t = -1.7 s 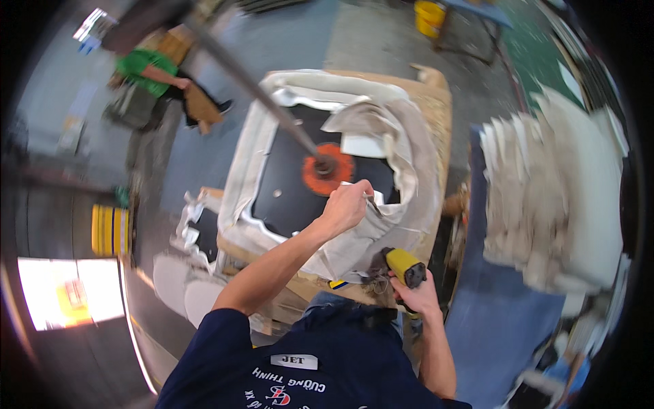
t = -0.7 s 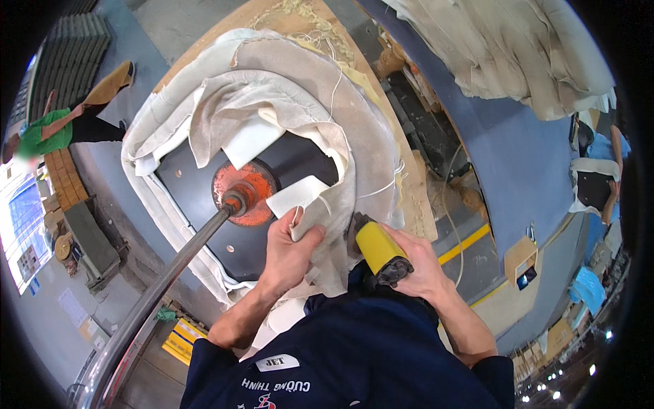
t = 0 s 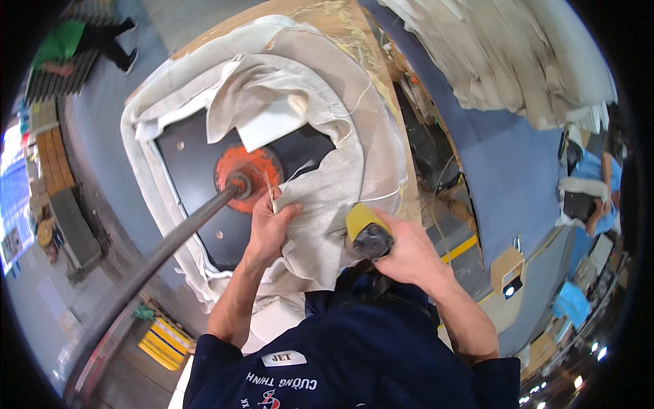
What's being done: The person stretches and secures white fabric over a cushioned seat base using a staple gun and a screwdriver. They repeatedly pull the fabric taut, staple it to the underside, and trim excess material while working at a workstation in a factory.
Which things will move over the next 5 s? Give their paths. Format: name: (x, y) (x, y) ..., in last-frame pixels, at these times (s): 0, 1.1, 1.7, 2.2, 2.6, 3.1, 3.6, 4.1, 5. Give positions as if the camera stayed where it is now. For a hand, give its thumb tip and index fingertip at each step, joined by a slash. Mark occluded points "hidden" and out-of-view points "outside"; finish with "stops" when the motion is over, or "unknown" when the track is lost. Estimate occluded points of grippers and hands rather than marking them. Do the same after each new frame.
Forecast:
yellow pneumatic staple gun: (367, 232) (374, 216) (373, 217) (372, 207) (406, 213) (383, 207) (385, 203) (374, 196) (381, 158)
cushioned seat base with off-white fabric cover: (264, 164) (252, 195) (250, 196) (248, 194) (244, 194) (251, 188) (252, 190) (252, 190) (247, 186)
left hand: (299, 207)/(294, 200) (327, 177)/(310, 188) (321, 193)/(306, 201) (319, 196)/(304, 205) (316, 201)/(302, 196) (336, 184)/(321, 195) (332, 191)/(321, 193) stops
right hand: (376, 252)/(371, 211) (373, 237)/(366, 226) (370, 235)/(372, 226) (372, 227)/(375, 217) (397, 230)/(389, 216) (379, 229)/(377, 219) (380, 223)/(380, 213) (378, 215)/(382, 207) (384, 181)/(382, 171)

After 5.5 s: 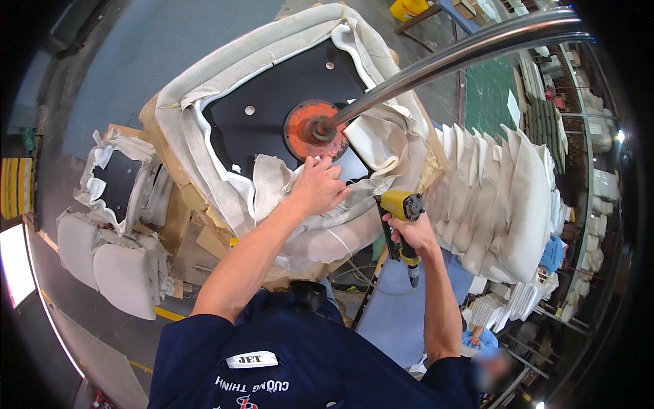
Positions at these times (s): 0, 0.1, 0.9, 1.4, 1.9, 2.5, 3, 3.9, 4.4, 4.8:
yellow pneumatic staple gun: (401, 208) (399, 206) (381, 212) (373, 248) (371, 248) (358, 226) (358, 231) (354, 218) (352, 219) (356, 245)
cushioned seat base with off-white fabric cover: (296, 135) (295, 137) (324, 145) (343, 145) (341, 133) (334, 136) (338, 135) (352, 130) (352, 129) (326, 135)
left hand: (348, 192)/(335, 194) (349, 192)/(336, 194) (304, 190)/(296, 186) (336, 169)/(340, 158) (345, 190)/(345, 178) (326, 161)/(329, 162) (332, 163)/(338, 155) (361, 145)/(366, 136) (373, 137)/(375, 129) (328, 209)/(320, 205)
right hand: (390, 219)/(387, 212) (388, 219)/(387, 213) (384, 228)/(382, 206) (367, 260)/(374, 232) (364, 261)/(376, 232) (355, 245)/(371, 217) (351, 249)/(370, 221) (354, 236)/(365, 215) (348, 236)/(363, 214) (348, 253)/(365, 230)

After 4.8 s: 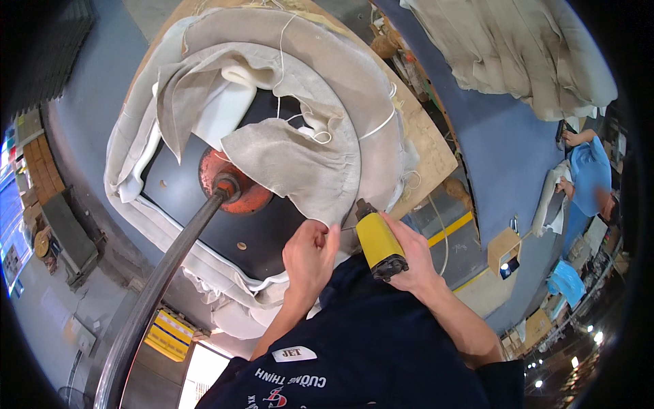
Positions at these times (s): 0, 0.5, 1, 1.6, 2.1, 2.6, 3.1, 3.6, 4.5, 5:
yellow pneumatic staple gun: (379, 243) (367, 242) (350, 230) (342, 222) (327, 207) (366, 201) (332, 197) (322, 208) (342, 195) (362, 208)
cushioned seat base with off-white fabric cover: (255, 164) (262, 151) (260, 138) (257, 134) (253, 123) (243, 126) (239, 135) (238, 131) (236, 133) (247, 134)
left hand: (327, 227)/(319, 227) (307, 178)/(311, 185) (303, 160)/(305, 165) (304, 141)/(308, 143) (297, 115)/(300, 122) (308, 159)/(301, 156) (309, 149)/(308, 146) (309, 142)/(309, 133) (306, 135)/(306, 129) (302, 145)/(296, 147)
right hand: (375, 260)/(381, 214) (366, 267)/(370, 205) (350, 257)/(362, 191) (347, 249)/(356, 188) (343, 237)/(346, 178) (362, 216)/(362, 168) (335, 217)/(332, 167) (329, 237)/(330, 182) (343, 217)/(338, 170) (378, 232)/(363, 183)

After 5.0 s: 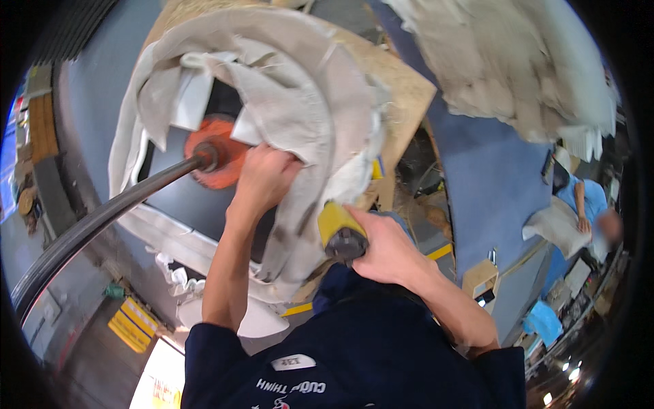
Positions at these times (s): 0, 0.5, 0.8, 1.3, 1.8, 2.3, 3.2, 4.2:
yellow pneumatic staple gun: (341, 232) (462, 188) (470, 166) (483, 175) stops
cushioned seat base with off-white fabric cover: (243, 148) (261, 148) (248, 161) (237, 185) (232, 177) (240, 189) (235, 185) (235, 185)
left hand: (293, 165)/(287, 166) (305, 238)/(284, 222) (328, 246)/(309, 230) (278, 270)/(267, 257) (240, 248)/(217, 238) (235, 253)/(202, 247) (239, 260)/(207, 256) (236, 262)/(234, 254)
right hand: (355, 256)/(346, 208) (460, 195)/(468, 186) (465, 166)/(480, 160) (441, 166)/(450, 137) (369, 131)/(370, 100) (397, 140)/(401, 113) (365, 174)/(364, 146) (335, 195)/(333, 185)

